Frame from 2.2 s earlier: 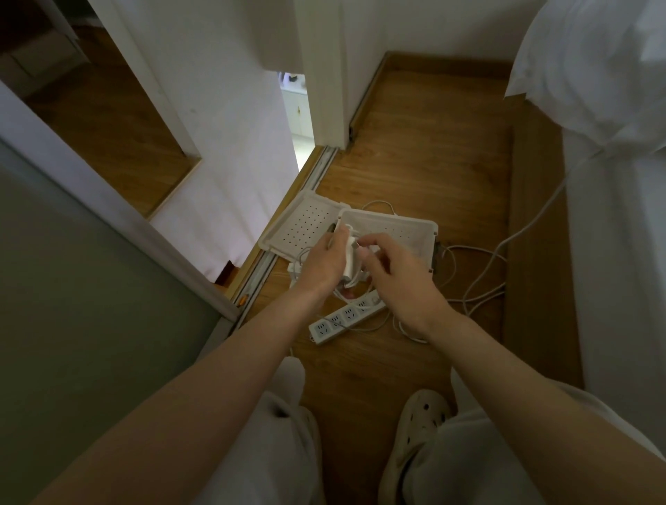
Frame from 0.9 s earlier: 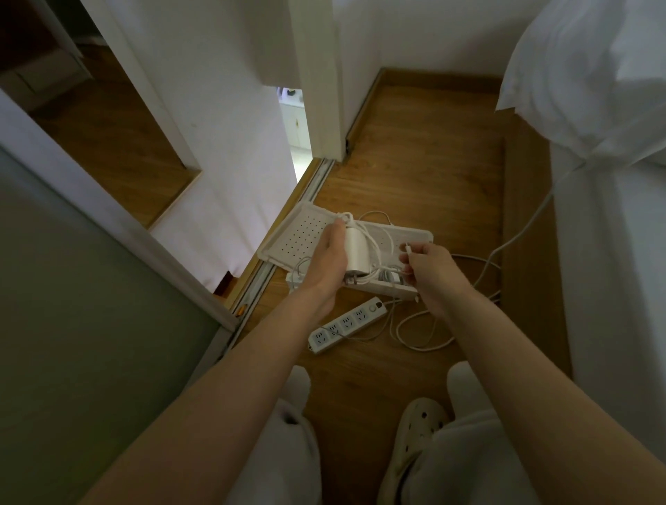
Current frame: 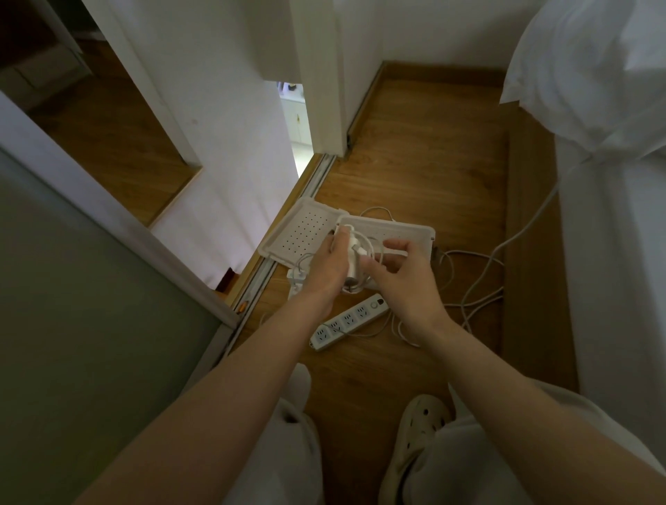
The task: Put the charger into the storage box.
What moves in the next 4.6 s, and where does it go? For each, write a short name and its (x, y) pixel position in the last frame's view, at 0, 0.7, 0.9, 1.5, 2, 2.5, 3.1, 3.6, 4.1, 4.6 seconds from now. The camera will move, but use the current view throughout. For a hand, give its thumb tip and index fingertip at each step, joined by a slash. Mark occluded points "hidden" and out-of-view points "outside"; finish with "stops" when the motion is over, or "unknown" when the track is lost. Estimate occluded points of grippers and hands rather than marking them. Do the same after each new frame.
white charger with white cable: (354, 260) (357, 264) (362, 264) (364, 233) (371, 249) (374, 244) (381, 283) (386, 232) (358, 242) (355, 250)
left hand: (342, 225)/(355, 235) (358, 225)/(359, 238) (358, 229)/(364, 241) (351, 199)/(369, 206) (360, 210)/(376, 216) (358, 214)/(366, 222) (374, 268)/(374, 271) (342, 265)/(343, 253) (334, 281)/(342, 277) (333, 281)/(341, 278)
right hand: (366, 250)/(380, 236) (372, 259)/(364, 252) (379, 254)/(366, 242) (415, 222)/(412, 219) (400, 230)/(401, 228) (364, 233)/(377, 219) (372, 282)/(370, 282) (380, 233)/(386, 231) (359, 246)/(363, 231) (362, 254)/(360, 245)

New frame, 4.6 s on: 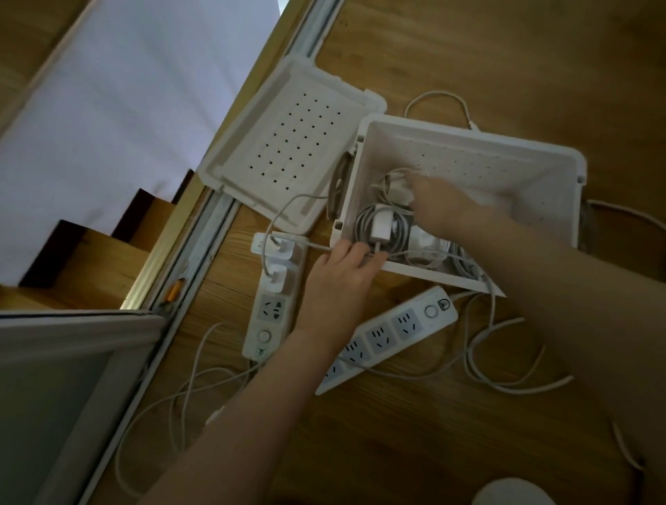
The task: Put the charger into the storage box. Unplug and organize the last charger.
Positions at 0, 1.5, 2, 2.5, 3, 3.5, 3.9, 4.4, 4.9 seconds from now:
white charger with white cable: (400, 191) (381, 239) stops
white charger with long grey cable: (275, 278) (281, 270) (274, 273) (320, 286) (345, 101) hidden hidden hidden hidden
left hand: (359, 273)/(374, 259) (285, 326)/(277, 299) (281, 321)/(268, 286) (277, 324)/(268, 300) (391, 208)/(421, 217) unknown
right hand: (415, 200)/(410, 178) (276, 289)/(273, 278) (282, 280)/(287, 281) (312, 287)/(308, 246) (411, 190)/(375, 92) unknown

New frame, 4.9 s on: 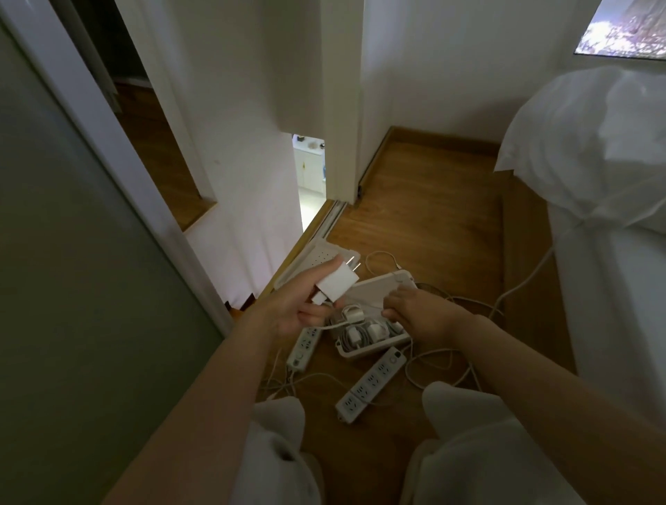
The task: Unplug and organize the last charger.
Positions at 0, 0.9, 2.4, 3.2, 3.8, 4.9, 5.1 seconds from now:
white charger with long grey cable: (336, 282) (369, 290) (339, 290) (350, 283) (348, 266) (350, 281) (331, 271)
left hand: (342, 258)/(352, 288) (379, 284)/(373, 294) (348, 261)/(360, 285) (355, 273)/(351, 282) (337, 250)/(359, 256) (356, 273)/(347, 274) (328, 259)/(316, 262)
right hand: (379, 308)/(386, 319) (402, 286)/(391, 302) (397, 296)/(419, 315) (397, 273)/(388, 284) (353, 328)/(334, 327) (393, 284)/(382, 290) (372, 301)/(361, 309)

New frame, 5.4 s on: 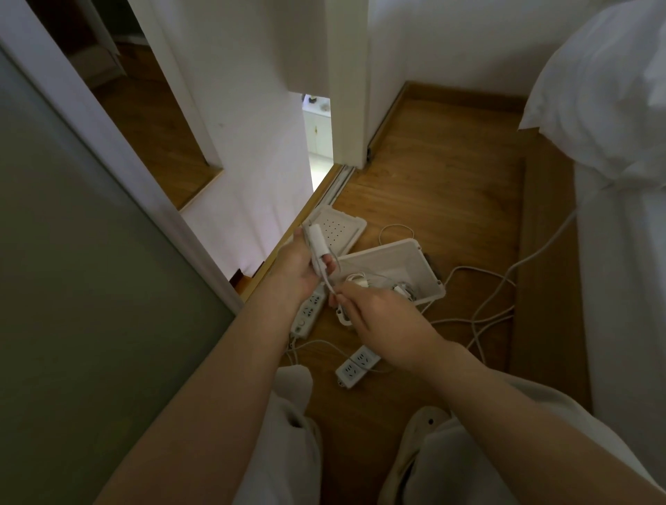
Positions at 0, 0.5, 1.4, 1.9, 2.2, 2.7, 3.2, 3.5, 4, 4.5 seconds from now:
white charger with long grey cable: (318, 243) (335, 231) (350, 258) (341, 250) (341, 243) (339, 227) (334, 220) (352, 233) (353, 263) (349, 243)
left hand: (307, 226)/(326, 240) (329, 208)/(348, 217) (367, 249)/(362, 256) (350, 246)/(339, 244) (341, 229)/(336, 234) (322, 216)/(337, 224) (320, 206)/(345, 213) (343, 206)/(362, 215) (364, 252)/(356, 264) (349, 229)/(345, 236)
right hand: (336, 293)/(328, 298) (352, 291)/(351, 313) (386, 257)/(393, 269) (382, 256)/(371, 255) (360, 284)/(346, 256) (372, 275)/(363, 280) (360, 290)/(356, 311) (372, 281)/(376, 303) (391, 255)/(399, 261) (376, 260)/(367, 247)

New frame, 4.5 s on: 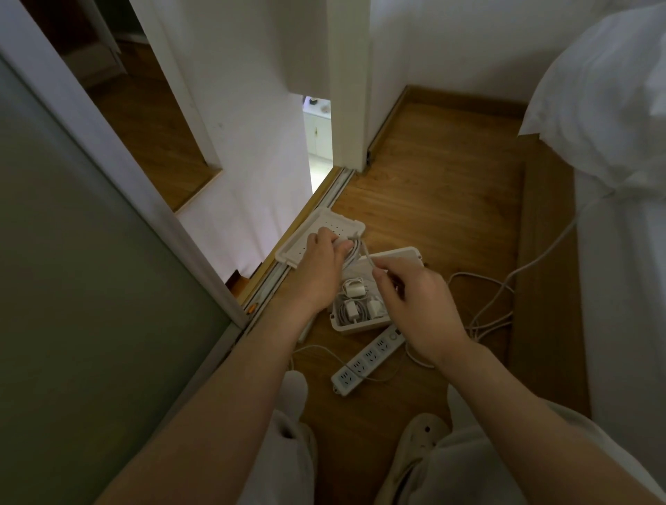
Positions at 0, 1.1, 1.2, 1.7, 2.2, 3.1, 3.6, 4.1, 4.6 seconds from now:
white charger with long grey cable: (347, 249) (332, 268) (326, 282) (336, 257) (314, 236) (322, 281) (353, 267) (336, 247) (327, 231)
left hand: (347, 235)/(343, 241) (333, 233)/(350, 256) (335, 247)/(343, 271) (334, 240)/(327, 248) (302, 224)/(322, 231) (331, 243)/(331, 267) (360, 254)/(348, 260) (325, 199)/(332, 235) (302, 206)/(338, 219)
right hand: (374, 267)/(365, 254) (375, 277)/(383, 290) (373, 275)/(384, 283) (369, 266)/(359, 266) (334, 302)/(318, 291) (373, 267)/(378, 272) (385, 257)/(384, 260) (349, 290)/(333, 253) (367, 277)/(354, 282)

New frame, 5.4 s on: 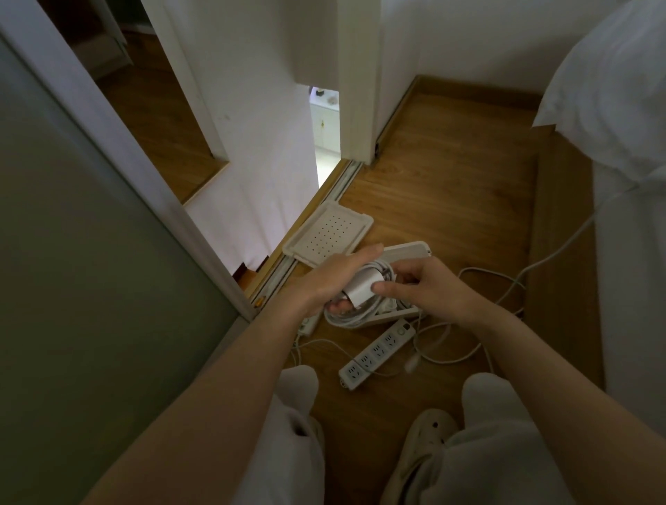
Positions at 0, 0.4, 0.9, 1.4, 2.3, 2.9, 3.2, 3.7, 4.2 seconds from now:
white charger with long grey cable: (362, 287) (364, 279) (377, 251) (345, 250) (381, 265) (377, 277) (385, 272) (384, 265) (382, 262)
left hand: (383, 243)/(379, 284) (385, 247)/(384, 272) (378, 234)/(379, 242) (343, 231)/(336, 248) (382, 248)/(377, 261) (367, 221)/(387, 251) (368, 237)/(380, 255) (378, 234)/(377, 244) (384, 229)/(376, 248)
right hand: (372, 287)/(369, 286) (375, 275)/(376, 284) (390, 250)/(381, 253) (406, 255)/(413, 253) (399, 252)/(396, 282) (397, 253)/(386, 270) (408, 249)/(396, 265) (404, 246)/(397, 243) (401, 248)/(382, 257)

